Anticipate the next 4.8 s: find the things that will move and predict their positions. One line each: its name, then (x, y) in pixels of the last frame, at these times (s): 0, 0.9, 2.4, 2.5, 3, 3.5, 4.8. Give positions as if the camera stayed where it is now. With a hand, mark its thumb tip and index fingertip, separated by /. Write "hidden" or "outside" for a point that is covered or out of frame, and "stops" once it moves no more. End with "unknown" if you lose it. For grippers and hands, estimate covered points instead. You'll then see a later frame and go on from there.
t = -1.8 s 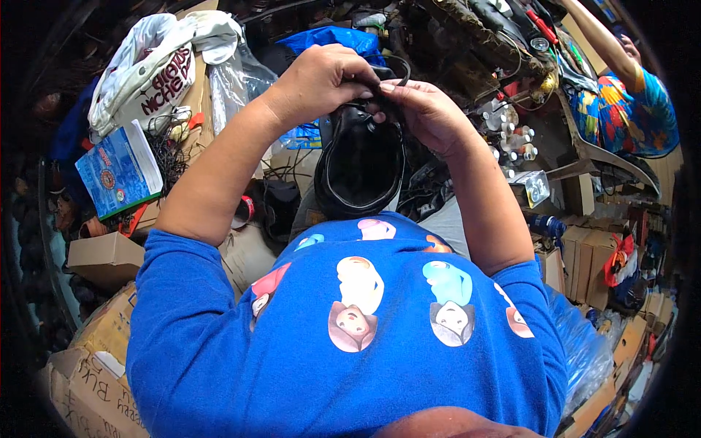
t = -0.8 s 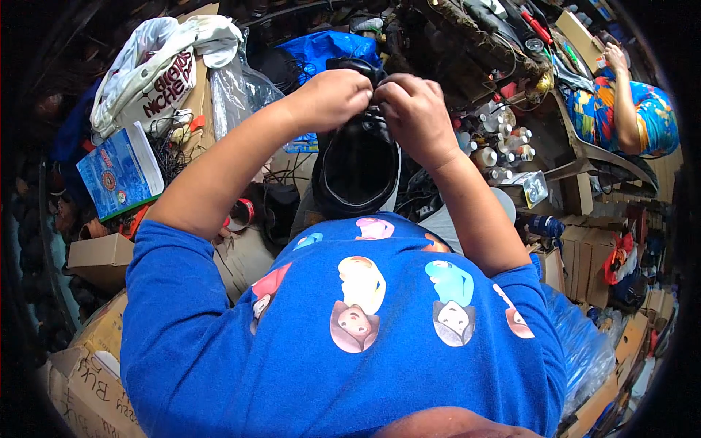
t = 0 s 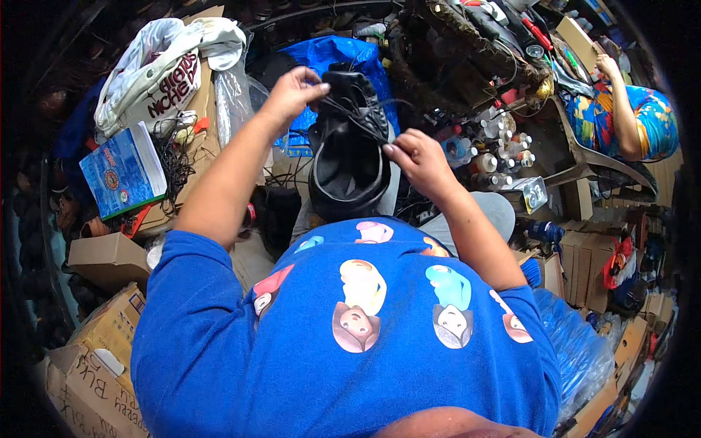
black leather shoe upper with laces: (352, 145) (386, 153) (288, 158) (281, 164) hidden hidden hidden
black leather shoe upper: hidden hidden hidden hidden (436, 195) (427, 197) (467, 170)
left hand: (330, 83)/(326, 82) (393, 140)/(385, 121) (295, 186)/(295, 172) (285, 182)/(284, 176) (288, 160)/(287, 156) (302, 71)/(302, 70) (398, 143)/(399, 158)
right hand: (388, 149)/(396, 152) (425, 94)/(419, 88) (468, 198)/(466, 197) (467, 197)/(465, 197) (416, 232)/(423, 223) (406, 238)/(408, 236) (504, 170)/(490, 168)

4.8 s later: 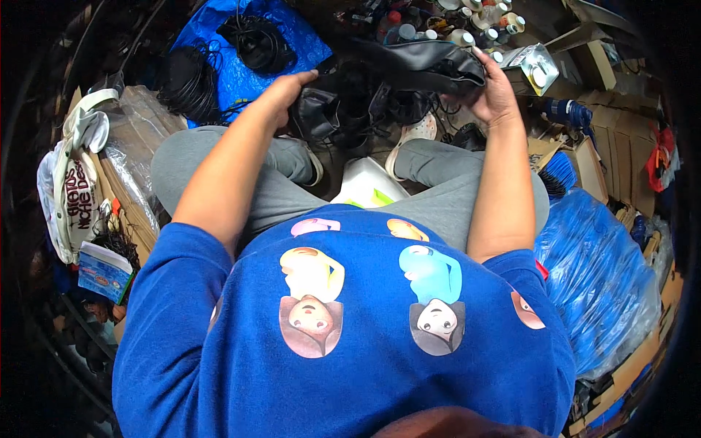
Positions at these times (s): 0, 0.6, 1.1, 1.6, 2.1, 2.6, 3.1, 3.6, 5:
black leather shoe upper: (425, 66) (307, 107) (368, 83) (452, 79) (451, 65) (469, 41) (445, 44) (330, 59) hidden
black leather shoe upper: (326, 112) (326, 112) (326, 112) (326, 112) (348, 116) (320, 86) (256, 63) (242, 58) (231, 64)
black leather shoe upper: hidden hidden hidden hidden hidden (352, 110) (352, 110) (330, 117) (357, 81)
left hand: (317, 73)/(329, 89) (224, 94)/(250, 85) (356, 33)/(368, 43) (290, 63)/(288, 62) (345, 118)/(342, 112) (271, 50)/(284, 59) (225, 46)/(238, 45) (222, 60)/(218, 54) (227, 41)/(219, 42)
right hand: (476, 50)/(454, 53) (394, 119)/(397, 98) (370, 109)/(350, 42) (446, 65)/(448, 62) (467, 45)/(461, 49) (520, 31)/(503, 17) (485, 18)/outside (346, 110)/(340, 100) (423, 69)/(406, 73)

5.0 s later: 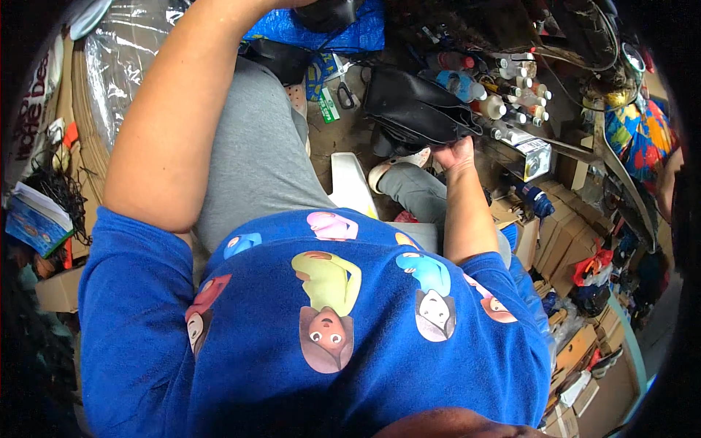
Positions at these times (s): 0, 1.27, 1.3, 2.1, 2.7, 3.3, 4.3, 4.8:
black leather shoe upper: (326, 13) (320, 22) (322, 23) (327, 28) (387, 8) (511, 226) (487, 226) (495, 234)
black leather shoe upper: (416, 107) (415, 114) (416, 108) (364, 80) stops
black leather shoe upper: hidden hidden hidden (392, 107) (429, 152) (585, 291) (525, 244) (526, 254)
left hand: outside outside outside (356, 1)/outside outside (451, 243)/(476, 240) (446, 233)/(474, 193) (448, 269)/(474, 244)
right hand: (457, 116)/(439, 108) (459, 108)/(439, 102) (459, 105)/(440, 99) (388, 128)/(388, 113) (433, 161)/(430, 143) (533, 268)/(553, 255) (466, 255)/(478, 238) (447, 246)/(471, 222)

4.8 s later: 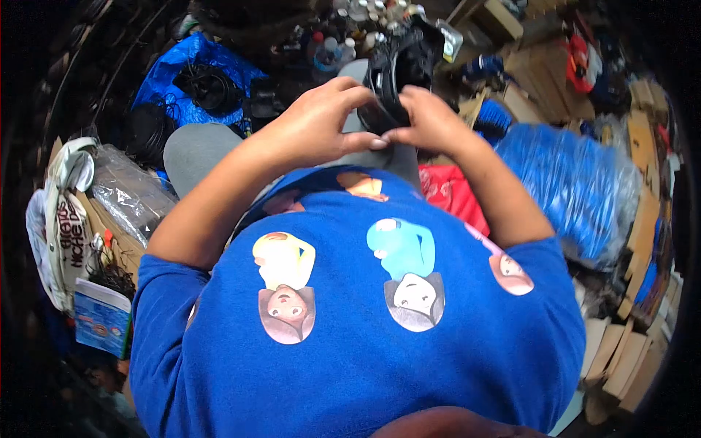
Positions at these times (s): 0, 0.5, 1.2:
left hand: (371, 142)/(371, 109) (333, 259)/(377, 212) (288, 209)/(318, 195)
right hand: (387, 141)/(388, 109) (389, 135)/(391, 107) (395, 140)/(405, 111)

